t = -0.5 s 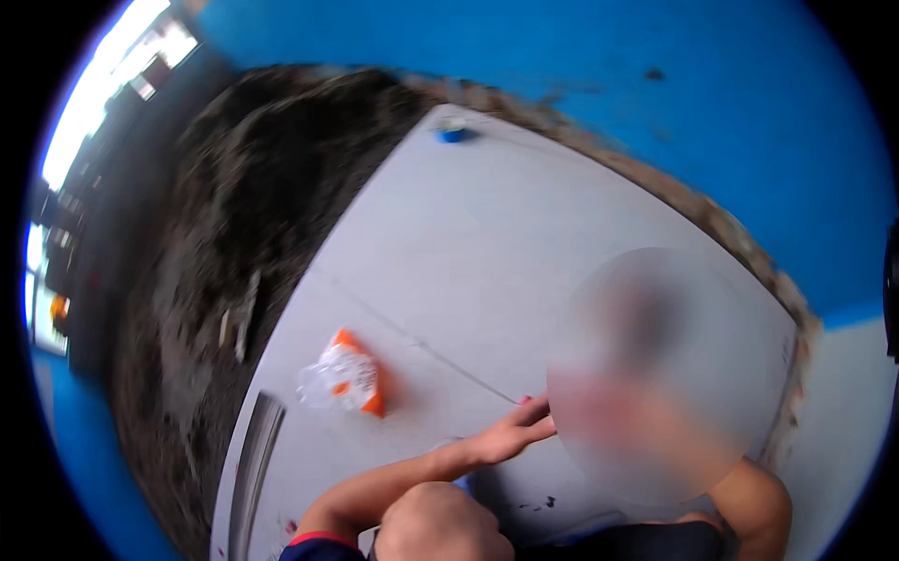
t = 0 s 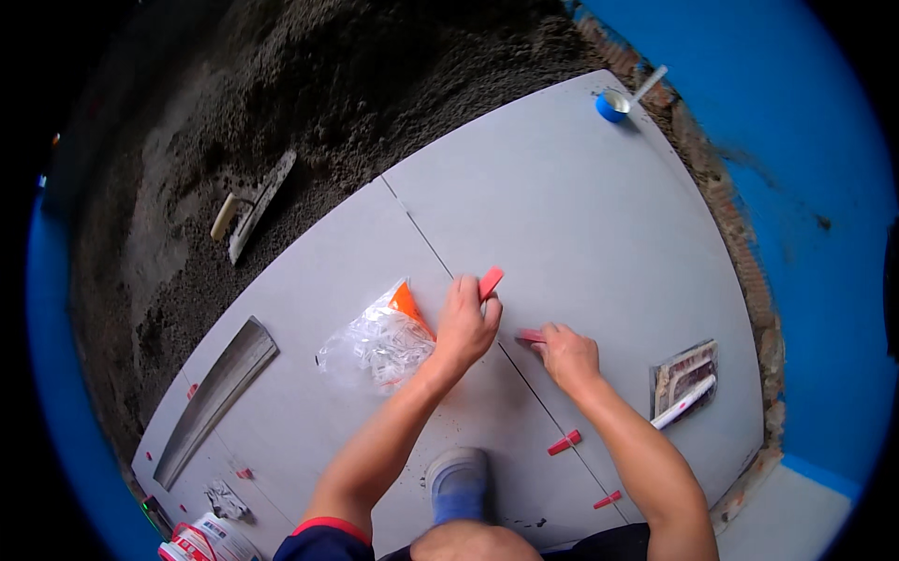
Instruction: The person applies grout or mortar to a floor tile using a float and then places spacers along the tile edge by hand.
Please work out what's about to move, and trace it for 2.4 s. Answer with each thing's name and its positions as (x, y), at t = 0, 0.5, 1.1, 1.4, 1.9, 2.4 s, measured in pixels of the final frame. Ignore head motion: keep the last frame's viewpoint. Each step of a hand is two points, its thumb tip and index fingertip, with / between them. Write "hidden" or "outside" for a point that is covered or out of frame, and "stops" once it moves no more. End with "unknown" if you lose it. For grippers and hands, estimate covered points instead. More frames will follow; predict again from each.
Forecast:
red tile leveling wedge: (531, 337) (504, 323) (496, 331) (490, 337) stops
red tile leveling wedge: (489, 283) (455, 276) (458, 278) (468, 275) (453, 270) (470, 188)
left hand: (494, 298)/(478, 294) (446, 284)/(438, 275) (449, 288)/(440, 277) (460, 286)/(447, 275) (455, 283)/(439, 261) (451, 274)/(432, 244)
right hand: (537, 347)/(549, 343) (529, 334)/(512, 323) (489, 361)/(527, 338) (491, 349)/(525, 348) (470, 273)/(480, 274) (465, 196)/(491, 176)

